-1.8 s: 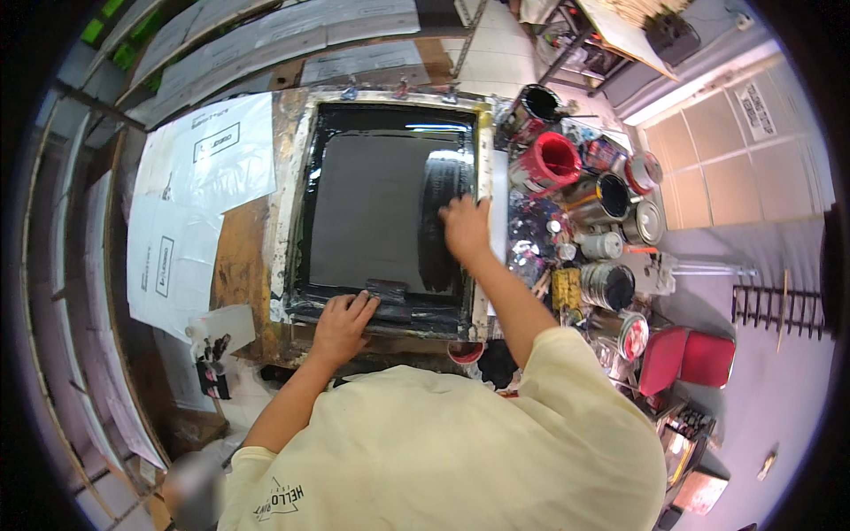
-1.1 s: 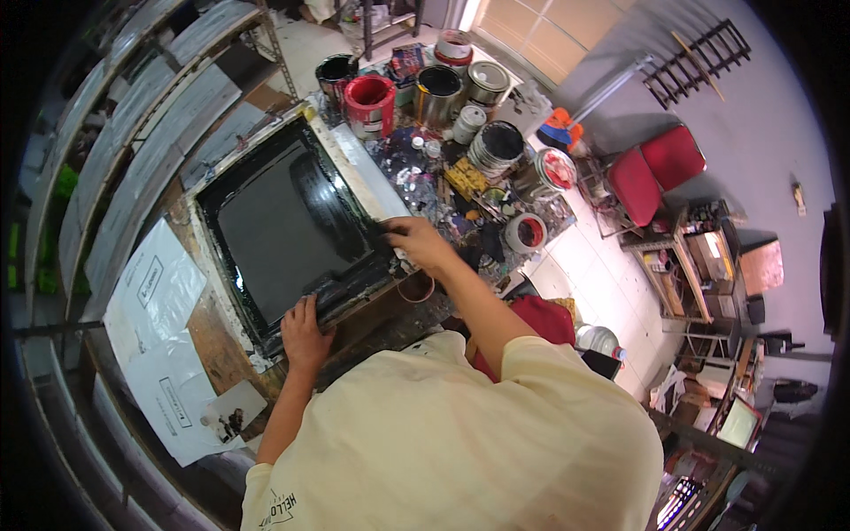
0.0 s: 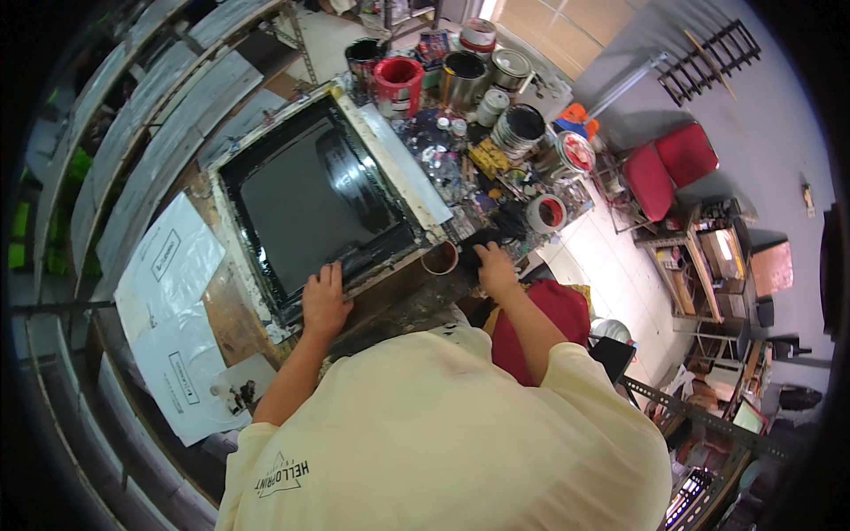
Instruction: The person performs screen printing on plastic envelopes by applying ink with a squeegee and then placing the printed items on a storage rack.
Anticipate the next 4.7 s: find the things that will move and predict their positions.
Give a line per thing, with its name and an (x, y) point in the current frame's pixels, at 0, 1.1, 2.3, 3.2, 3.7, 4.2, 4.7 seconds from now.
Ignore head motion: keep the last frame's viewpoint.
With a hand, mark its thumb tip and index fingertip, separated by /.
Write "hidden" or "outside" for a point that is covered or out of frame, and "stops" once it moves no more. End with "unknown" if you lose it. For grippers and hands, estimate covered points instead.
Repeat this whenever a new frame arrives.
wooden screen printing frame: (319, 210) (301, 185) (294, 173) (295, 162) stops
left hand: (349, 304)/(337, 263) (316, 303)/(300, 239) (315, 305)/(297, 238) (301, 299)/(285, 229) stops
right hand: (483, 268)/(476, 247) (392, 217)/(377, 216) (369, 217)/(355, 219) (389, 204)/(374, 204) (402, 204)/(387, 203) (403, 198)/(388, 196) (404, 195)/(389, 193)

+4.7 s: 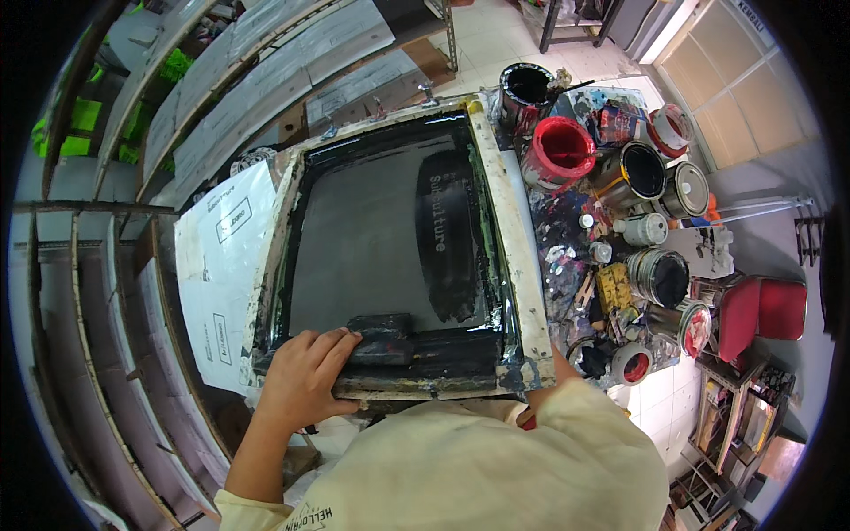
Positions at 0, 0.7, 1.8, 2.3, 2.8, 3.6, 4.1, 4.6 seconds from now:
wooden screen printing frame: (389, 243) (410, 257) (366, 304) (387, 296) (352, 292) (312, 255) (287, 234) (265, 214)
black rag: hidden (529, 346) (542, 367) (533, 392) stops
small cup with red ink: hidden (507, 382) (507, 382) (567, 315) (577, 291) stops
left hand: (351, 404)/(354, 336) (343, 394)/(346, 332) (339, 375)/(342, 302) (342, 376)/(342, 304) (361, 378)/(362, 321) (369, 453)/(323, 438) (287, 494)/(286, 493) (359, 517)/(359, 528)
right hand: (507, 280)/(493, 267) (528, 338)/(512, 324) (543, 374)/(552, 361) (553, 336)/(553, 323) (448, 394)/(452, 370) (365, 280)/(382, 234) unknown

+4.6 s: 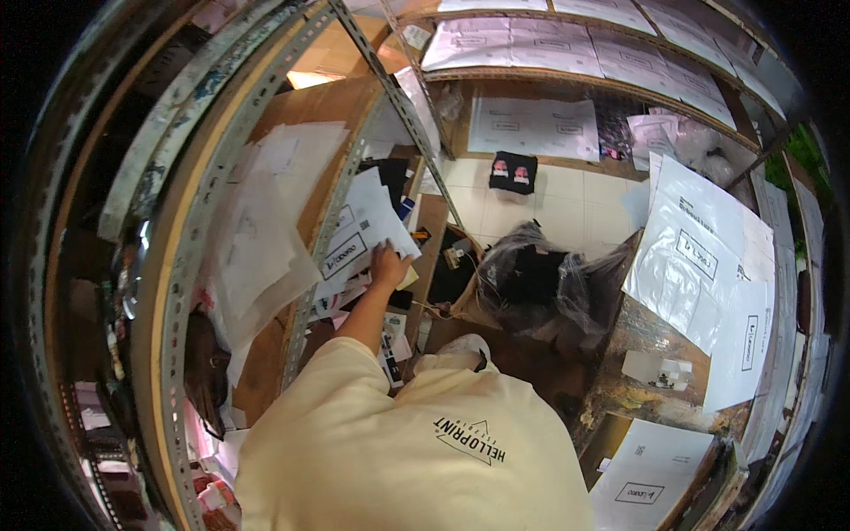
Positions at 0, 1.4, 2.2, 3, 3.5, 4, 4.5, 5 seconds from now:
wooden screen printing frame: (724, 498) (701, 523) (702, 523) (684, 528) (684, 527) (666, 515) (655, 496) (649, 498)
ink-stained squeegee: hidden hidden hidden outside outside outside (625, 522) outside
white test-print paper sheet: (356, 239) (739, 378) (628, 519) (611, 520) outside outside hidden hidden
left hand: (409, 255)/(386, 239) (636, 417)/(666, 436) (590, 517)/outside (628, 483)/(620, 495) (646, 509)/(674, 511) (652, 500)/(677, 520) (616, 477)/(640, 500) (608, 464)/(625, 483)

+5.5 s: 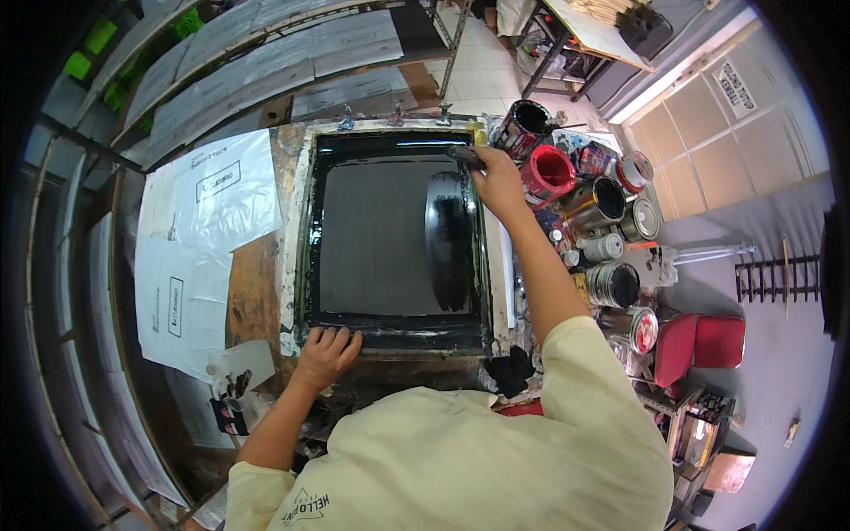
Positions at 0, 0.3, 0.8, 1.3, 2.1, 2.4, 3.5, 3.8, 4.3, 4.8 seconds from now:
ink-stained squeegee: (467, 158) (442, 150) (435, 153) (449, 139) (470, 135) (485, 224) (451, 304) (450, 300) (444, 248) (442, 175)
right hand: (476, 173)/(473, 152) (454, 157)/(444, 143) (449, 159)/(440, 146) (455, 149)/(448, 132) (470, 146)/(474, 133) (487, 237)/(490, 218) (458, 317)/(449, 296) (456, 313)/(447, 295) (452, 258)/(444, 241) (455, 187)/(444, 175)

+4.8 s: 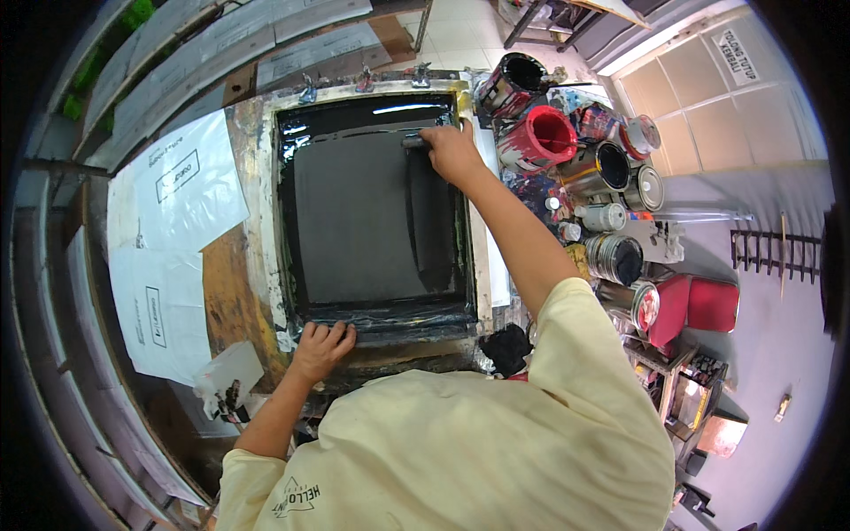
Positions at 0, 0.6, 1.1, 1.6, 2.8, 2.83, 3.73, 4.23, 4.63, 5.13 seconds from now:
wooden screen printing frame: (375, 212) (375, 212) (376, 215) (373, 214) (354, 140) (355, 139) (349, 137) (353, 143) (355, 143) (345, 99)
ink-stained squeegee: (421, 139) (438, 299) (437, 302) (404, 319) (327, 161) (325, 159) (319, 142) (328, 153) (340, 161) (352, 106)
white test-print paper sheet: hidden hidden hidden hidden (421, 250) (421, 250) (434, 228) (435, 227) (439, 227) (323, 324)
left hand: (338, 344)/(351, 329) (346, 349)/(348, 327) (343, 353)/(344, 326) (339, 358)/(338, 326) (379, 297)/(358, 275) (379, 282)/(357, 261) (391, 233)/(354, 207) (388, 226)/(354, 197) (387, 212)/(378, 210) (258, 313)/(269, 313)
right hand: (437, 153)/(424, 140) (451, 315)/(440, 293) (445, 320)/(441, 300) (416, 331)/(406, 310) (326, 181)/(367, 128) (323, 181)/(369, 129) (305, 170)/(374, 111) (314, 181)/(366, 120) (329, 187)/(371, 125) (333, 130)/(389, 73)

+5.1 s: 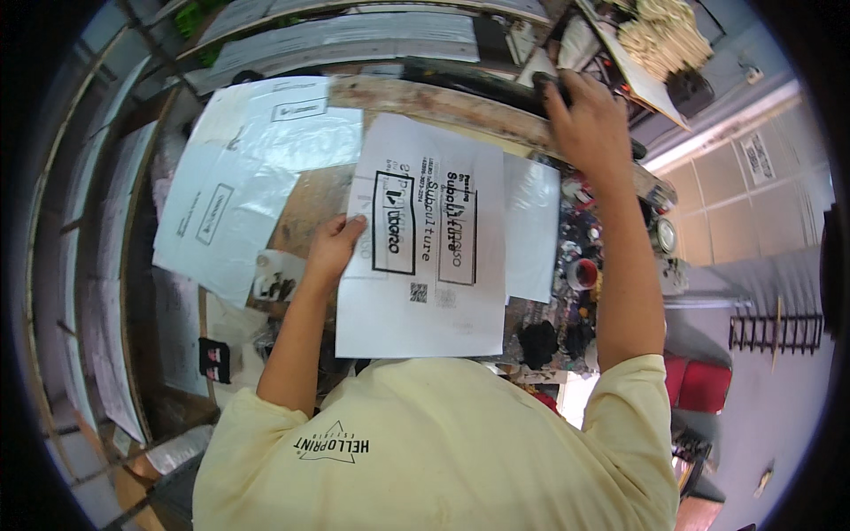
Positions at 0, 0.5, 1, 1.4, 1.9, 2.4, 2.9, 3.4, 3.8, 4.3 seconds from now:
wooden screen printing frame: (485, 104) (470, 102) (492, 110) (496, 114) (469, 103) (485, 113) (457, 146) (493, 185) (471, 197) (469, 192)
ink-stained squeegee: (549, 86) (564, 93) (569, 99) hidden hidden hidden (537, 154) (497, 223) (484, 252) (522, 163)
white test-print paper sheet: (425, 239) (280, 276) (198, 338) (207, 370) (270, 511) (274, 521) hidden hidden hidden hidden
left hand: (361, 218)/(367, 225) (223, 290)/(233, 282) (173, 357)/(181, 347) (201, 410)/(208, 401) outside/(296, 523) (271, 518)/outside (445, 237)/(442, 171) (432, 252)/(453, 200) (417, 284)/(438, 260) (416, 288)/(429, 275)
right hand: (545, 88)/(563, 83) (562, 96)/(573, 81) (569, 113)/(579, 95) (589, 115)/(587, 93) (565, 111)/(571, 96) (578, 122)/(577, 100) (526, 156)/(546, 146) (490, 225)/(513, 212) (482, 267)/(489, 241) (535, 181)/(530, 159)

